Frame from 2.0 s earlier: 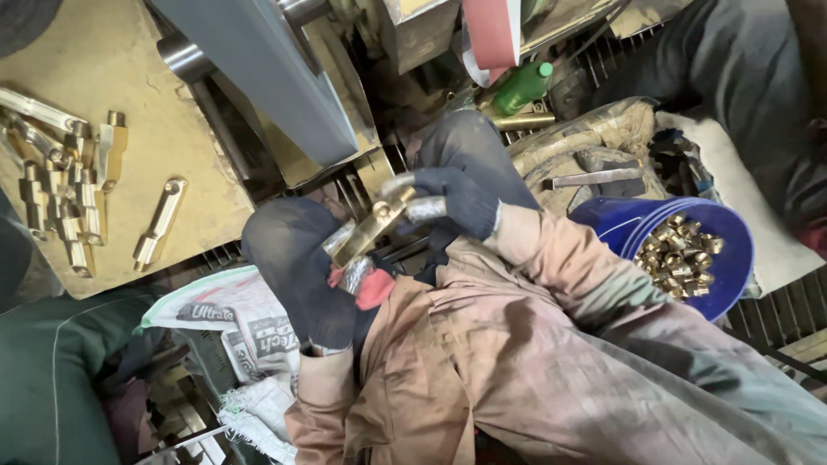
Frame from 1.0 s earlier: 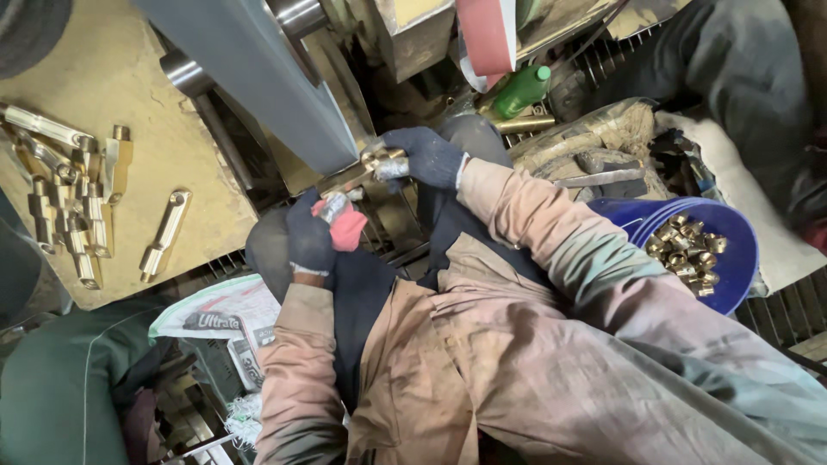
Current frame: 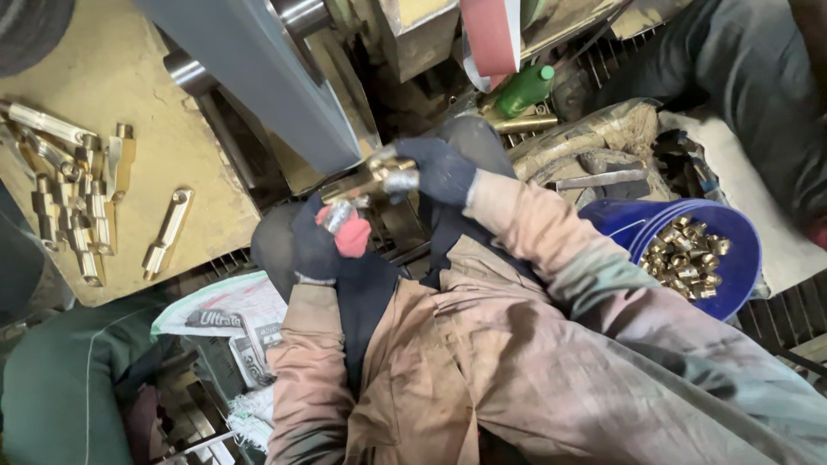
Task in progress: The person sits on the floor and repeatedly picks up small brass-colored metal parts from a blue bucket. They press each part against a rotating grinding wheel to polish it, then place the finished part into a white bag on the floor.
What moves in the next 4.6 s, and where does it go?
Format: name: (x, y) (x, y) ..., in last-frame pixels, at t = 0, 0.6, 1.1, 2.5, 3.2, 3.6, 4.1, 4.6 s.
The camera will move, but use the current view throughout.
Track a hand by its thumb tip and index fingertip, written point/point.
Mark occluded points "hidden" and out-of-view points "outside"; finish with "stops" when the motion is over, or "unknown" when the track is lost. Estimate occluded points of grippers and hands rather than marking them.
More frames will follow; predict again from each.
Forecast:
long brass handle part: (367, 180) (393, 198) (387, 162) (377, 150) (378, 145) (375, 145) (386, 153) (423, 237)
right hand: (388, 183)/(375, 163) (415, 222)/(404, 180) (403, 177)/(399, 147) (390, 157)/(388, 132) (393, 149)/(392, 131) (388, 148)/(391, 133) (404, 158)/(402, 134) (452, 263)/(438, 214)

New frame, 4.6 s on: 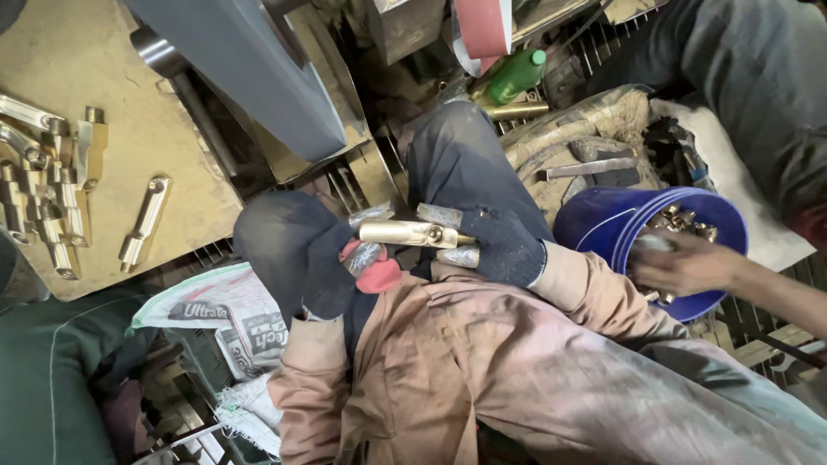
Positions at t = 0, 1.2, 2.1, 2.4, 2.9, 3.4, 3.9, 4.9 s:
long brass handle part: (412, 234) (360, 151) (362, 146) (367, 148) (373, 156) (389, 216) (390, 218) (375, 205)
right hand: (441, 260)/(426, 211) (371, 156)/(363, 125) (373, 152)/(372, 125) (385, 154)/(385, 129) (392, 166)/(389, 138) (422, 250)/(405, 199) (422, 249)/(404, 198) (393, 238)/(385, 208)

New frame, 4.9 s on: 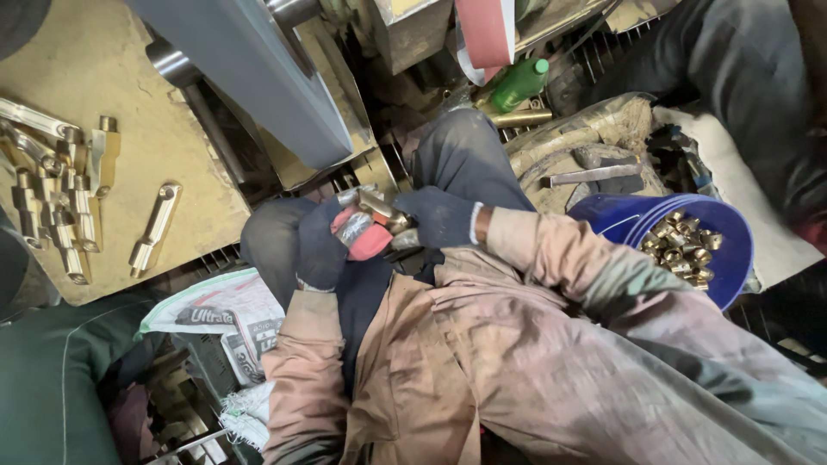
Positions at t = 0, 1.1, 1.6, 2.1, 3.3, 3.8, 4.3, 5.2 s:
long brass handle part: (380, 211) (359, 193) (380, 244) (266, 299) (289, 386) hidden hidden (269, 370)
right hand: (398, 244)/(390, 213) (376, 211)/(365, 200) (389, 259)/(370, 245) (377, 250)/(358, 220) (379, 230)/(379, 212) (380, 219)/(385, 203) (377, 223)/(371, 208) (383, 237)/(374, 226)

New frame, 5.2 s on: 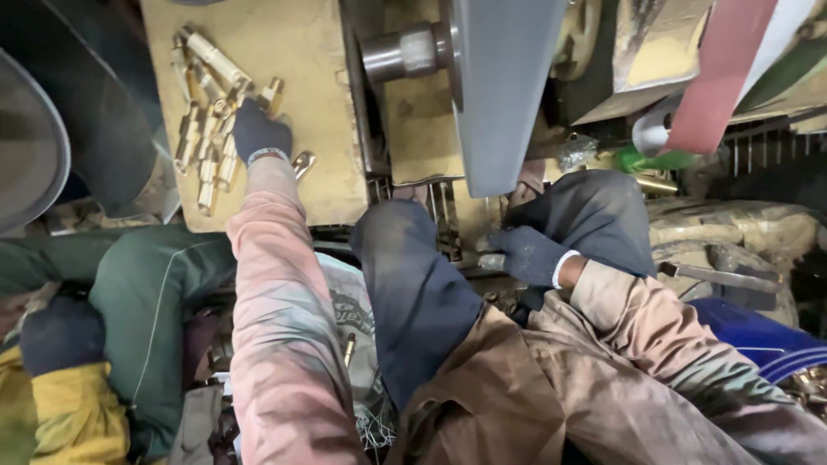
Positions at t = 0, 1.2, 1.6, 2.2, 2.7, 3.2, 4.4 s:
long brass handle part: (267, 106) (397, 232) (474, 262) (507, 258) (500, 195) (496, 186) (494, 186)
left hand: (279, 110)/(260, 97) (413, 244)/(409, 228) (447, 260)/(452, 252) (456, 276)/(462, 268) (461, 209)/(459, 201) (458, 195)/(455, 195) (464, 207)/(460, 196)
right hand: (489, 265)/(482, 251) (485, 264)/(467, 252) (518, 266)/(502, 250) (546, 268)/(529, 235) (539, 196)/(528, 173) (531, 175)/(523, 166) (532, 181)/(524, 168)

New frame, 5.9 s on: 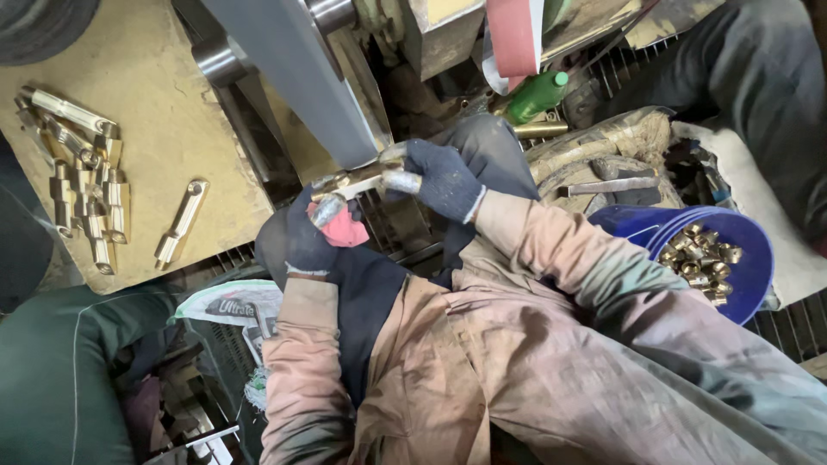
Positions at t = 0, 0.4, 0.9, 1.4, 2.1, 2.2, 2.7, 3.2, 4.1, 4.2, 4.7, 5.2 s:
long brass handle part: (358, 181) (360, 174) (355, 180) (363, 181) (429, 266) (429, 263) (399, 216) (377, 164) (371, 168) (372, 168) (370, 212) (339, 186)
left hand: (340, 204)/(338, 187) (331, 186)/(335, 175) (345, 190)/(339, 178) (357, 197)/(350, 185) (390, 264)/(388, 247) (384, 263)/(382, 244) (366, 242)/(366, 223) (354, 189)/(353, 175) (372, 179)/(371, 166) (374, 181)/(373, 167) (332, 229)/(330, 213) (314, 207)/(311, 194)
right hand: (388, 179)/(387, 157) (390, 159)/(385, 152) (380, 147)/(373, 157) (384, 152)/(376, 160) (423, 241)/(409, 264) (427, 235)/(413, 261) (431, 220)/(410, 194) (395, 161)/(383, 148) (378, 175)/(389, 151) (378, 177)/(391, 156) (407, 215)/(389, 190) (370, 172)/(360, 176)

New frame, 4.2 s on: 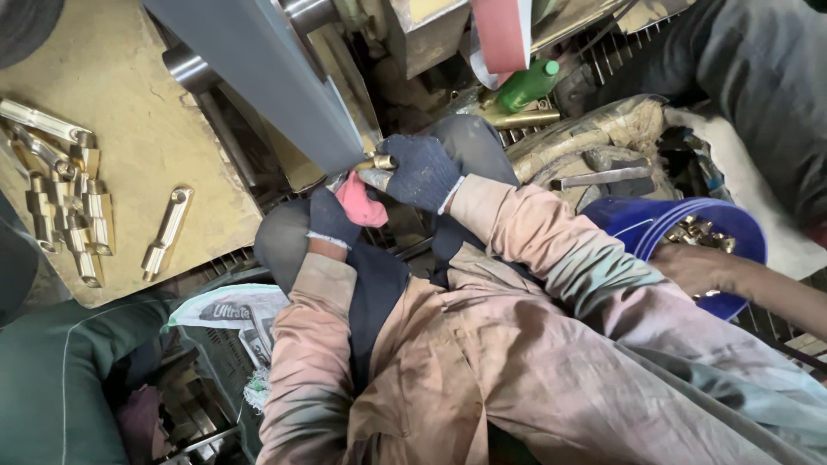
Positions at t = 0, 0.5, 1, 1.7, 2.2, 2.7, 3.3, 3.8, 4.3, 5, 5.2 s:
long brass handle part: (362, 168) (361, 215) (329, 188) (340, 184) (368, 219) (395, 243) (370, 179) (362, 167) (371, 176) (397, 183) (393, 166)
left hand: (365, 181)/(363, 166) (323, 234)/(320, 217) (304, 211)/(301, 198) (327, 200)/(321, 191) (346, 261)/(343, 245) (356, 272)/(355, 257) (349, 214)/(350, 204) (352, 195)/(352, 188) (350, 211)/(352, 204) (370, 212)/(367, 202) (371, 198)/(370, 189)
right hand: (368, 178)/(381, 156) (400, 218)/(380, 193) (360, 173)/(350, 177) (352, 188)/(341, 181) (398, 195)/(377, 186) (423, 244)/(401, 218) (394, 178)/(378, 158) (383, 153)/(379, 147) (394, 181)/(385, 159) (417, 201)/(409, 168) (412, 181)/(407, 152)

